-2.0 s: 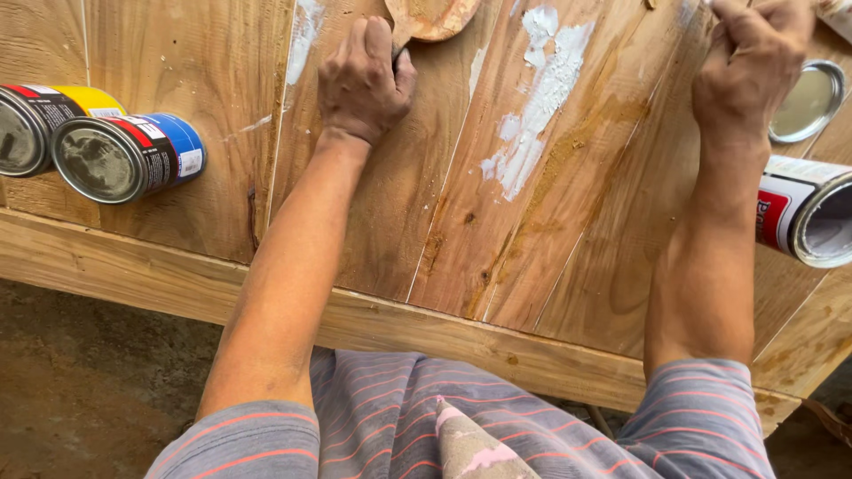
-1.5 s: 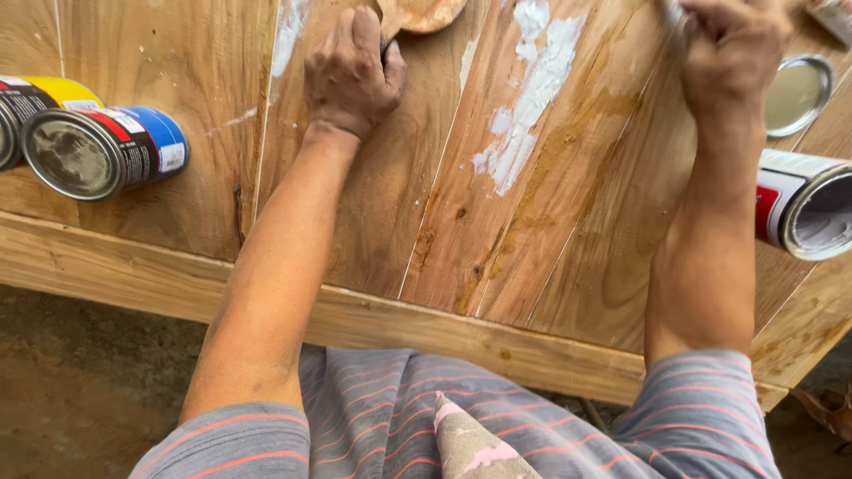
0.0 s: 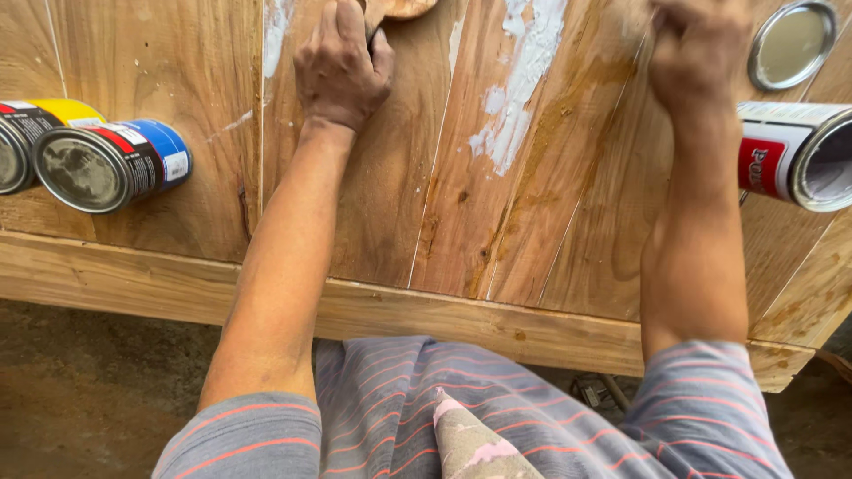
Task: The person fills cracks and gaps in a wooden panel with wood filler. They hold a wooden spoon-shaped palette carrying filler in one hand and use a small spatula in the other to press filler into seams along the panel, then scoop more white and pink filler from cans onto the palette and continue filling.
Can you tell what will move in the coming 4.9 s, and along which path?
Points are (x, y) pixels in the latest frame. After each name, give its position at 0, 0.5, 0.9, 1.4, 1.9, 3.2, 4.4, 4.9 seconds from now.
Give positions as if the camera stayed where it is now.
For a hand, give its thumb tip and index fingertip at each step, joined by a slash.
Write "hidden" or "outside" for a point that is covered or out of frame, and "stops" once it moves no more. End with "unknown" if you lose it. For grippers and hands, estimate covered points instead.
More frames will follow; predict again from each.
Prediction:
wooden spoon-shaped palette: (397, 7) outside (392, 13) (397, 3) outside outside hidden (278, 296)
small metal spatula with dark handle: hidden (599, 60) (583, 116) (634, 82) (684, 12) (657, 17) (510, 368) (413, 336)
left hand: (372, 31)/(355, 16) (372, 23)/(359, 19) (372, 28)/(355, 9) (368, 23)/(360, 11) (375, 18)/(360, 11) (370, 18)/(362, 10) (327, 164)/(319, 146) (267, 342)/(276, 335)
right hand: (665, 41)/(638, 32) (636, 72)/(621, 74) (601, 126)/(591, 111) (642, 98)/(628, 91) (695, 29)/(678, 10) (698, 38)/(667, 22) (516, 379)/(519, 365) (431, 349)/(421, 338)

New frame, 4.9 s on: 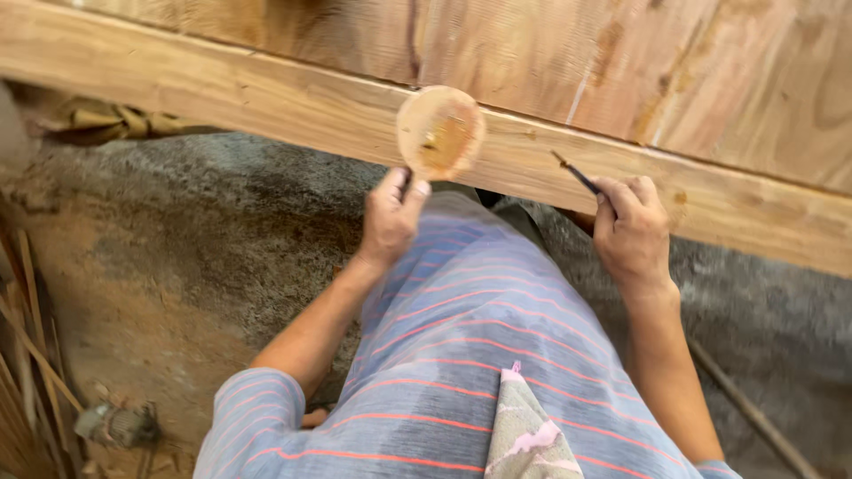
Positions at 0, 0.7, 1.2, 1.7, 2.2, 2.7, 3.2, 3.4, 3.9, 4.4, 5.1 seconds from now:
wooden spoon-shaped palette: (439, 133) (460, 154) (387, 125) (386, 127) (368, 114) (355, 122) (368, 123) (372, 121) (383, 121) (385, 122) (376, 128)
small metal spatula with dark handle: (584, 181) (479, 194) (517, 119) (537, 124) (559, 131) (585, 136) (555, 127) (613, 140) (605, 141) (615, 141) (598, 138)
left hand: (424, 182)/(428, 182) (440, 205)/(438, 202) (388, 173)/(388, 178) (389, 174)/(390, 178) (370, 166)/(370, 166) (358, 172)/(359, 176) (368, 173)/(369, 176) (372, 171)/(373, 175) (382, 172)/(382, 174) (384, 173)/(384, 176) (376, 177)/(377, 179)
right hand: (604, 195)/(597, 179) (520, 208)/(493, 196) (552, 134)/(528, 121) (570, 134)/(541, 125) (589, 137)/(560, 131) (597, 137)/(592, 125) (569, 128)/(564, 120) (630, 141)/(618, 134) (636, 151)/(604, 141) (638, 148)/(622, 142) (598, 135)/(595, 125)

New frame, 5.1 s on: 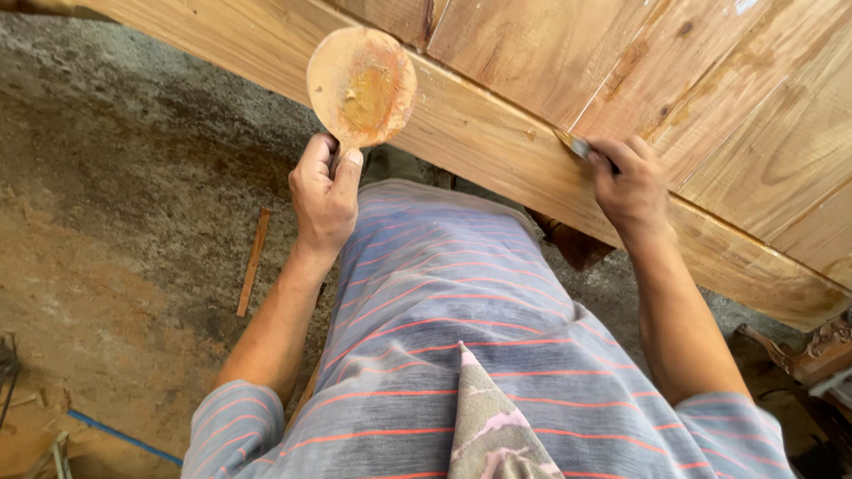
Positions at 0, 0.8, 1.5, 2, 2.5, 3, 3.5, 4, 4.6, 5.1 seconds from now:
wooden spoon-shaped palette: (361, 89) (337, 90) (306, 93) (307, 85) (299, 81) (292, 86) (307, 84) outside outside outside
small metal spatula with dark handle: (583, 149) (491, 94) (464, 83) (472, 85) (500, 90) (537, 32) outside outside outside (459, 7)
left hand: (353, 148)/(353, 149) (336, 152)/(337, 155) (308, 153)/(312, 156) (306, 145)/(309, 148) (299, 144)/(301, 144) (294, 147)/(297, 150) (304, 143)/(308, 141) (315, 36)/(296, 31) (326, 21)/(303, 22) (325, 17)/(306, 21)
right hand: (584, 146)/(583, 135) (503, 100)/(503, 88) (493, 110)/(469, 82) (497, 101)/(474, 85) (517, 108)/(498, 92) (549, 50)/(538, 31) (465, 25)/outside outside outside outside

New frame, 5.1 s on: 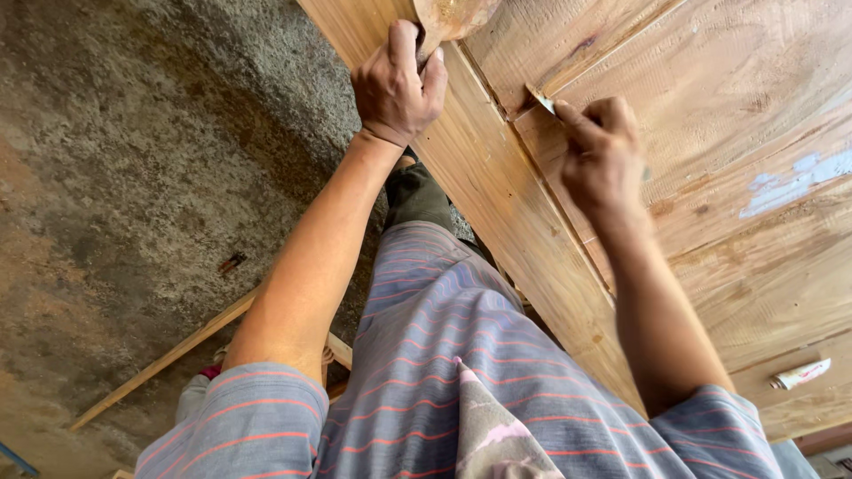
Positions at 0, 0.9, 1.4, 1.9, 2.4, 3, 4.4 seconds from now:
wooden spoon-shaped palette: (453, 16) (458, 16) (453, 27) (458, 24) (467, 16) (470, 9) (465, 22)
small metal spatula with dark handle: (549, 105) (587, 83) (533, 136) (530, 132) (592, 82) (598, 84) (653, 23)
left hand: (436, 46)/(417, 39) (439, 47)/(420, 37) (441, 43)/(422, 24) (443, 45)/(422, 34) (446, 47)/(425, 38) (445, 47)/(427, 41) (446, 51)/(422, 7)
right hand: (587, 116)/(568, 97) (594, 109)/(578, 89) (571, 161)/(550, 144) (562, 146)/(547, 127) (633, 103)/(603, 96) (625, 107)/(597, 96) (709, 9)/(681, 14)

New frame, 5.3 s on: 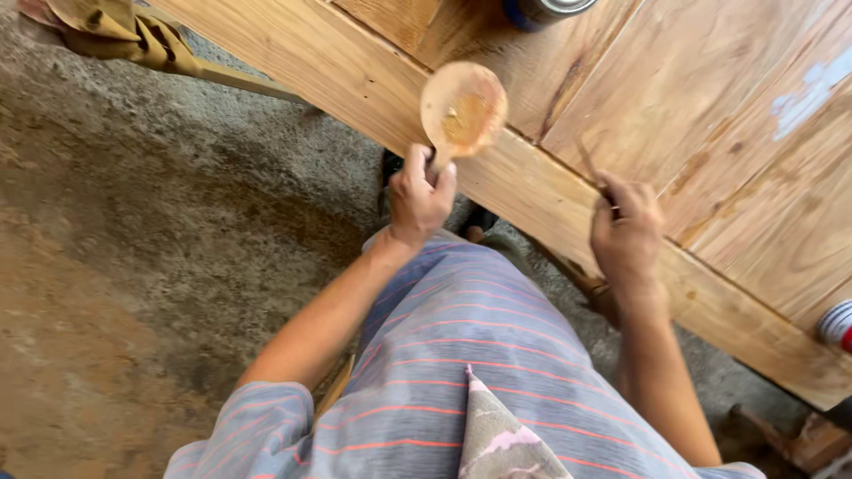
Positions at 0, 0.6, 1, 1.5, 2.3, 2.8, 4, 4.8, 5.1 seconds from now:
wooden spoon-shaped palette: (462, 112) (489, 150) (461, 68) (459, 75) (459, 77) (460, 79) (437, 141) (414, 134) (413, 132)
small metal spatula with dark handle: (599, 181) (498, 182) (597, 101) (585, 81) (574, 110) (553, 130) (476, 163) (530, 156) (510, 171)
left hand: (450, 164)/(435, 160) (464, 194)/(452, 184) (442, 114)/(424, 113) (437, 115)/(417, 110) (438, 113)/(418, 106) (433, 113)/(415, 110) (415, 185)/(403, 182) (385, 170)/(372, 166) (383, 167)/(374, 161)
right hand: (598, 199)/(594, 179) (523, 205)/(512, 183) (612, 124)/(606, 106) (623, 103)/(600, 90) (596, 124)/(581, 114) (585, 130)/(572, 119) (490, 189)/(488, 171) (519, 188)/(531, 163) (495, 196)/(512, 172)

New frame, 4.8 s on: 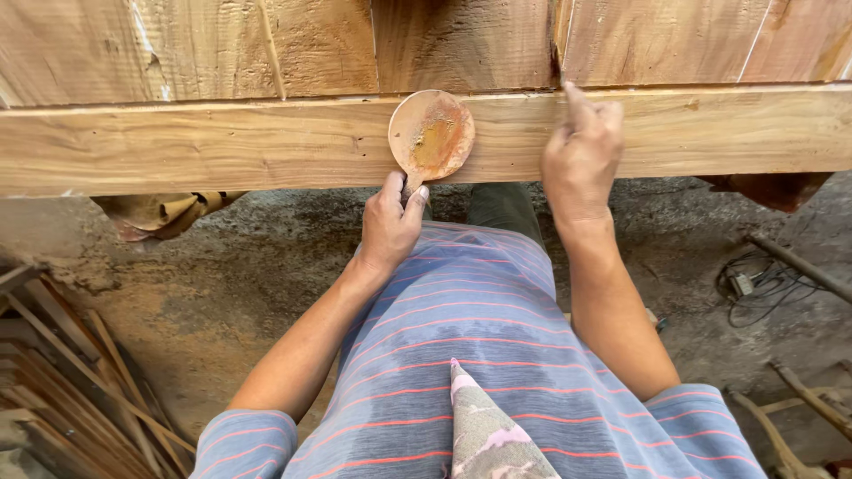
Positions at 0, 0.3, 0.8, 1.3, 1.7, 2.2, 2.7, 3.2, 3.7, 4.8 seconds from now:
wooden spoon-shaped palette: (430, 137) (427, 136) (429, 136) (432, 136) (431, 134) (438, 169) (438, 235) (413, 259) (429, 238) (397, 160)
small metal spatula with dark handle: (563, 80) (548, 113) (550, 114) (574, 152) (673, 161) (575, 184) (615, 146) (662, 168) (635, 165) (547, 222)
left hand: (423, 188)/(410, 191) (420, 187)/(410, 185) (422, 188)/(410, 187) (427, 185)/(413, 188) (422, 191)/(409, 194) (434, 225)/(430, 233) (442, 279)/(437, 294) (426, 299)/(425, 309) (440, 281)/(433, 286) (389, 209)/(376, 201)
right hand: (569, 122)/(568, 87) (546, 148)/(550, 113) (549, 145)/(554, 114) (575, 165)/(573, 135) (667, 180)/(688, 154) (571, 204)/(586, 189) (614, 150)/(612, 161) (662, 194)/(675, 167) (631, 188)/(642, 160) (555, 235)/(560, 211)

